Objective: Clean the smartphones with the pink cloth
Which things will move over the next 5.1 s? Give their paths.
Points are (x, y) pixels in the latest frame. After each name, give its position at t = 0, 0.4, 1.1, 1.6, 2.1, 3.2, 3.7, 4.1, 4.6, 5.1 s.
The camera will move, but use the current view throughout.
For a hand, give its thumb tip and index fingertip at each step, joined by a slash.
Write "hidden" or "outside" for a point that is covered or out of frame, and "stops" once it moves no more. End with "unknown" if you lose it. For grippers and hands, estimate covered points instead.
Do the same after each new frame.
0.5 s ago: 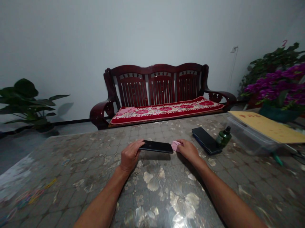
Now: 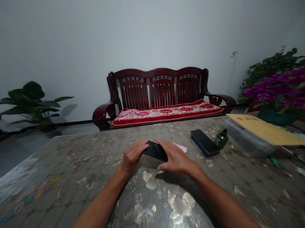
black smartphone with smudged screen: (155, 151) (167, 145) (198, 135) (198, 136) (198, 136) (197, 140) (196, 142) (198, 145) (157, 148) (96, 165)
stack of dark smartphones: (204, 142) (204, 142) (204, 142) (204, 142) (204, 142) (201, 148) (201, 151) (203, 155) (159, 162) (88, 177)
left hand: (143, 150)/(149, 147) (144, 147)/(146, 138) (138, 155)/(140, 149) (139, 156)/(142, 152) (139, 156)/(141, 153) unknown
right hand: (159, 168)/(156, 140) (169, 157)/(169, 138) (195, 141)/(204, 130) (195, 142)/(204, 132) (194, 143)/(205, 133) (196, 135)/(199, 136) unknown

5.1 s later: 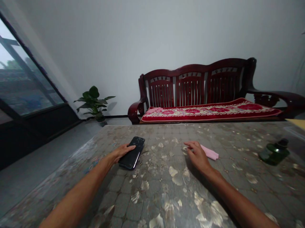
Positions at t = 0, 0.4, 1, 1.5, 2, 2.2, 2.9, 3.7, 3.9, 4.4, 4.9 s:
black smartphone with smudged screen: (132, 151) (130, 151) (127, 150) (131, 149) (130, 149) (129, 149) (128, 149) (174, 155) (180, 156) (189, 157) (188, 157)
pink cloth: (210, 153) (210, 153) (210, 153) (210, 153) (210, 153) (208, 152) (203, 150) (202, 150) (203, 148) (209, 146) (208, 146)
left hand: (140, 146)/(136, 148) (136, 147)/(132, 149) (134, 148)/(128, 150) (135, 159)/(127, 140) (133, 157)/(126, 142) (132, 156)/(126, 144) (130, 154)/(123, 141) (168, 166)/(171, 144) (173, 167)/(178, 144) (182, 167)/(186, 147) (181, 166)/(186, 149)
right hand: (188, 150)/(183, 144) (188, 154)/(182, 151) (189, 155)/(183, 153) (189, 156)/(183, 153) (191, 154)/(184, 151) (198, 150)/(193, 145) (204, 151)/(205, 148) (206, 152)/(205, 149) (206, 148)/(205, 149) (208, 142)/(207, 143) (209, 143)/(207, 144)

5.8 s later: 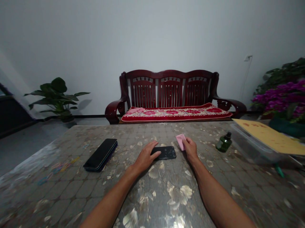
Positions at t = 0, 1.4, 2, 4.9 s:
pink cloth: (181, 141) (168, 146) (165, 150) (159, 149)
green spray bottle: (224, 143) (224, 143) (224, 143) (211, 149)
left hand: (158, 152)/(159, 143) (151, 160)/(153, 146) (152, 161)/(153, 147) (156, 148)/(158, 133)
right hand: (183, 139)/(180, 139) (171, 148)/(169, 149) (168, 152)/(164, 154) (208, 149)/(211, 136)

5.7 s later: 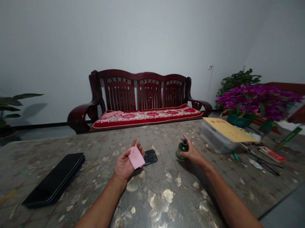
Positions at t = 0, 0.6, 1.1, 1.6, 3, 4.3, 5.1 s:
green spray bottle: (183, 150) (179, 150) (177, 152) (162, 158) (165, 156) (167, 156) (168, 154)
left hand: (132, 153)/(136, 139) (132, 149)/(134, 138) (134, 145)/(137, 136) (133, 142)/(135, 135) (131, 142)/(135, 136) stops
right hand: (180, 152)/(181, 136) (185, 138)/(178, 132) (178, 136)/(170, 145) (159, 139)/(155, 143) (162, 138)/(160, 140) (161, 139)/(160, 140) (166, 136)/(163, 138)

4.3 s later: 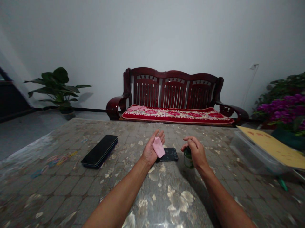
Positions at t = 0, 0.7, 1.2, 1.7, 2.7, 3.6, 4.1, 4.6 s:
black smartphone with smudged screen: (168, 155) (168, 155) (168, 155) (168, 155) (163, 155) stops
pink cloth: (159, 148) (158, 147) (151, 143) (162, 147) (177, 141) (168, 150) stops
green spray bottle: (189, 158) (190, 156) hidden hidden (219, 151) stops
left hand: (156, 134)/(158, 129) (156, 135)/(157, 130) (148, 132)/(149, 127) (161, 136)/(161, 129) (150, 166)/(154, 148) (149, 164)/(154, 149) (152, 165)/(154, 149) (152, 164)/(155, 148)

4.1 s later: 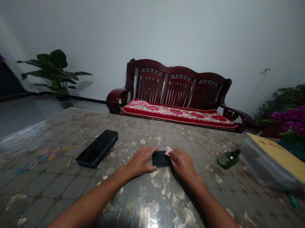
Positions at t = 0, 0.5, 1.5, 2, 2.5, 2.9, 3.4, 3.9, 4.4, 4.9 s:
pink cloth: (168, 153) (170, 153) (163, 152) (163, 151) (159, 153) (157, 156) (159, 159) (165, 160) (173, 158) (180, 152)
right hand: (172, 157)/(167, 155) (175, 156)/(169, 155) (167, 156)/(161, 156) (166, 155)/(161, 154) (162, 157)/(157, 156) (160, 159)/(155, 158) (161, 164)/(157, 164) (167, 165)/(162, 162) (177, 164)/(170, 161) (184, 156)/(178, 154)

